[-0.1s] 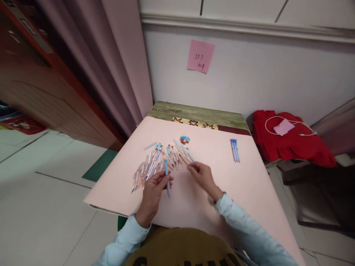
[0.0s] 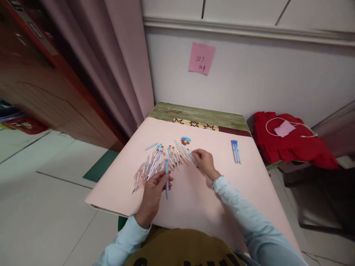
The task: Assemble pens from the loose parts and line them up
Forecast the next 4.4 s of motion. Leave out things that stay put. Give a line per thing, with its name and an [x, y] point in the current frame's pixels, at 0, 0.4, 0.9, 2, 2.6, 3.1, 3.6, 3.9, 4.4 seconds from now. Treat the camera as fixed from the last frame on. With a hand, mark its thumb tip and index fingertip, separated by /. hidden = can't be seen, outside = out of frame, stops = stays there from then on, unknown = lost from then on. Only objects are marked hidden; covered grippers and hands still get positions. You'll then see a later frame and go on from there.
light blue pen: [167, 178] [168, 174] [170, 176] [174, 180] [179, 179] [178, 167] [186, 165] [226, 151] [243, 148]
small blue pen cap: hidden [186, 140] [187, 140] [180, 154] [184, 160] [173, 150] [183, 152] [226, 138] [242, 140]
left hand: [170, 174]/[171, 172] [171, 171]/[173, 171] [174, 171]/[177, 171] [179, 178]/[180, 176] [183, 180]/[183, 178] [183, 169]/[181, 168] [190, 170]/[187, 166] [187, 186]/[188, 187] [185, 190]/[187, 190]
right hand: [194, 154]/[192, 155] [189, 138]/[189, 139] [188, 140]/[187, 140] [182, 153]/[180, 153] [184, 157]/[181, 159] [183, 179]/[185, 178] [189, 178]/[189, 178] [226, 161]/[226, 162] [246, 156]/[246, 157]

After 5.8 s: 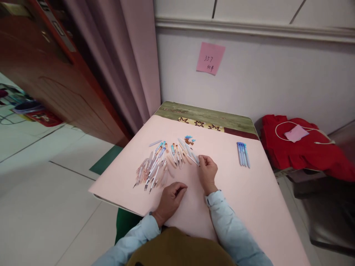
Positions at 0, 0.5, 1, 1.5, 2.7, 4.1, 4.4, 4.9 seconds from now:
turquoise upper pen barrel: [173, 149] [173, 149] [173, 149] [179, 152] [186, 169] [189, 170] [190, 169] [188, 179]
left hand: [185, 189]/[187, 189] [175, 174]/[173, 168] [173, 156]/[173, 142] [181, 158]/[174, 141] [183, 166]/[185, 169] [192, 173]/[190, 170] [189, 172]/[187, 170] [180, 170]/[181, 168]
right hand: [201, 156]/[199, 157] [204, 154]/[202, 155] [204, 153]/[202, 154] [194, 158]/[192, 160] [204, 157]/[202, 159] [190, 173]/[184, 171] [195, 168]/[192, 167] [195, 169]/[197, 171]

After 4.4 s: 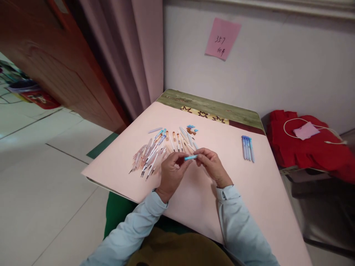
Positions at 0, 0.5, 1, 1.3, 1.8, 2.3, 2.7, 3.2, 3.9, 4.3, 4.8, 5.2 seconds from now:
turquoise upper pen barrel: [191, 157] [188, 168] stops
pale blue lower pen barrel: [192, 143] [192, 143] [196, 144] [204, 142] [205, 140] [209, 138] [209, 136] [210, 136] [210, 136] [211, 136] [207, 138] [202, 143]
thin white ink refill: hidden [176, 159] [158, 145] [156, 142] [172, 141] [178, 131] hidden hidden hidden hidden [188, 134] [184, 139]
left hand: [190, 160]/[188, 158] [181, 158]/[181, 156] [161, 146]/[162, 146] [155, 144]/[155, 143] [171, 144]/[172, 143] [178, 132]/[177, 132] [185, 128]/[186, 129] [189, 130]/[189, 132] [187, 131]/[188, 132] [187, 131]/[189, 133] [186, 133]/[187, 133] [180, 136]/[177, 138]
right hand: [198, 157]/[194, 155] [197, 159]/[198, 161] [201, 151]/[201, 154] [206, 146]/[204, 148] [205, 145]/[201, 145] [209, 143]/[208, 143] [209, 142]/[207, 142] [210, 142]/[208, 141] [210, 142]/[208, 142] [211, 142]/[208, 142] [213, 143]/[208, 141] [211, 146]/[205, 145]

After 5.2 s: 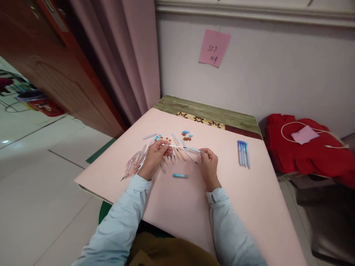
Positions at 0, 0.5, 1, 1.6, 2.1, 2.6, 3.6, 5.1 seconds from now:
turquoise upper pen barrel: [180, 176] [180, 176] [180, 176] [180, 176] [180, 176] [180, 176] [172, 156] [171, 146]
pale blue lower pen barrel: [194, 150] [190, 152] [187, 150] [185, 157] [186, 161] [204, 150] [188, 157] [185, 154]
thin white ink refill: [176, 146] [175, 147] [181, 142] [182, 144] [182, 150] [201, 139] [179, 154] [178, 150]
left hand: [170, 144]/[169, 145] [173, 143]/[170, 145] [180, 141]/[181, 145] [183, 147]/[182, 143] [185, 149]/[183, 148] [181, 159]/[182, 161] [173, 158]/[173, 157] [177, 145]/[177, 148]
right hand: [203, 153]/[198, 152] [194, 155]/[191, 154] [190, 156]/[187, 156] [186, 162]/[182, 160] [186, 162]/[185, 164] [204, 150]/[200, 149] [193, 160]/[190, 158] [189, 156]/[191, 156]

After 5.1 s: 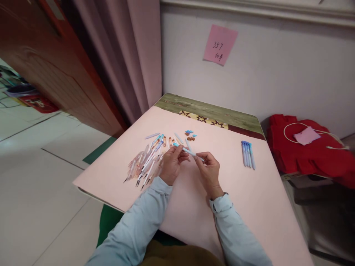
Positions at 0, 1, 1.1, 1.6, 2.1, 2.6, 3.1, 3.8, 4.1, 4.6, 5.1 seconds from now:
turquoise upper pen barrel: [177, 146] [175, 144] [173, 143] [174, 143] [177, 143] [179, 143] [183, 144] [212, 135] [213, 133] [198, 140] [189, 148]
pale blue lower pen barrel: [192, 154] [188, 154] [189, 155] [189, 154] [190, 157] [188, 155] [190, 157] [212, 147] [213, 145] [204, 153] [201, 163]
small blue pen cap: hidden hidden hidden hidden hidden hidden hidden hidden hidden [183, 129] [176, 136]
left hand: [183, 145]/[183, 148] [182, 146]/[184, 149] [181, 145]/[181, 148] [181, 145]/[183, 147] [183, 146]/[186, 150] [185, 147]/[188, 152] [189, 148]/[190, 152] [197, 134]/[195, 133] [197, 135]/[198, 134] [184, 126]/[184, 128] [175, 131]/[177, 135]
right hand: [196, 157]/[197, 157] [192, 158]/[193, 156] [189, 160]/[193, 156] [190, 160]/[193, 156] [189, 160]/[193, 159] [188, 160]/[190, 162] [191, 159]/[189, 161] [214, 147]/[209, 150] [214, 146]/[209, 149] [206, 154]/[203, 154] [202, 166]/[200, 163]

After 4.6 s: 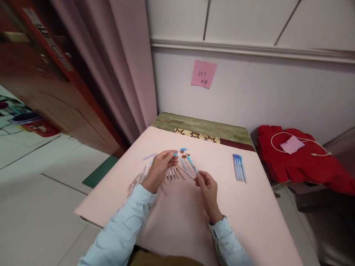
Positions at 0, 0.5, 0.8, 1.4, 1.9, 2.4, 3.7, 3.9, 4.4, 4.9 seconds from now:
turquoise upper pen barrel: [190, 162] [181, 172] [174, 171] [172, 175] [172, 178] [181, 178] [211, 170] [243, 164] stops
pale blue lower pen barrel: [197, 173] [193, 186] [187, 188] [184, 190] [179, 192] [185, 192] [213, 186] [244, 177] [248, 173] [246, 174]
small blue pen cap: [176, 154] [170, 163] [166, 164] [166, 168] [169, 170] [180, 172] [210, 161] [242, 157] [246, 157] [243, 158]
left hand: [176, 153]/[177, 153] [168, 160]/[170, 161] [165, 161]/[167, 163] [165, 164]/[165, 166] [169, 167]/[168, 168] [180, 170]/[178, 170] [183, 186]/[183, 189] [182, 203]/[181, 202] [182, 204]/[182, 205] [182, 205]/[183, 205]
right hand: [198, 175]/[196, 173] [193, 189]/[193, 185] [188, 191]/[187, 186] [184, 193]/[185, 187] [179, 197]/[182, 197] [186, 196]/[187, 195] [212, 189]/[214, 186] [243, 179]/[246, 178] [249, 173]/[251, 174] [251, 173]/[252, 174]

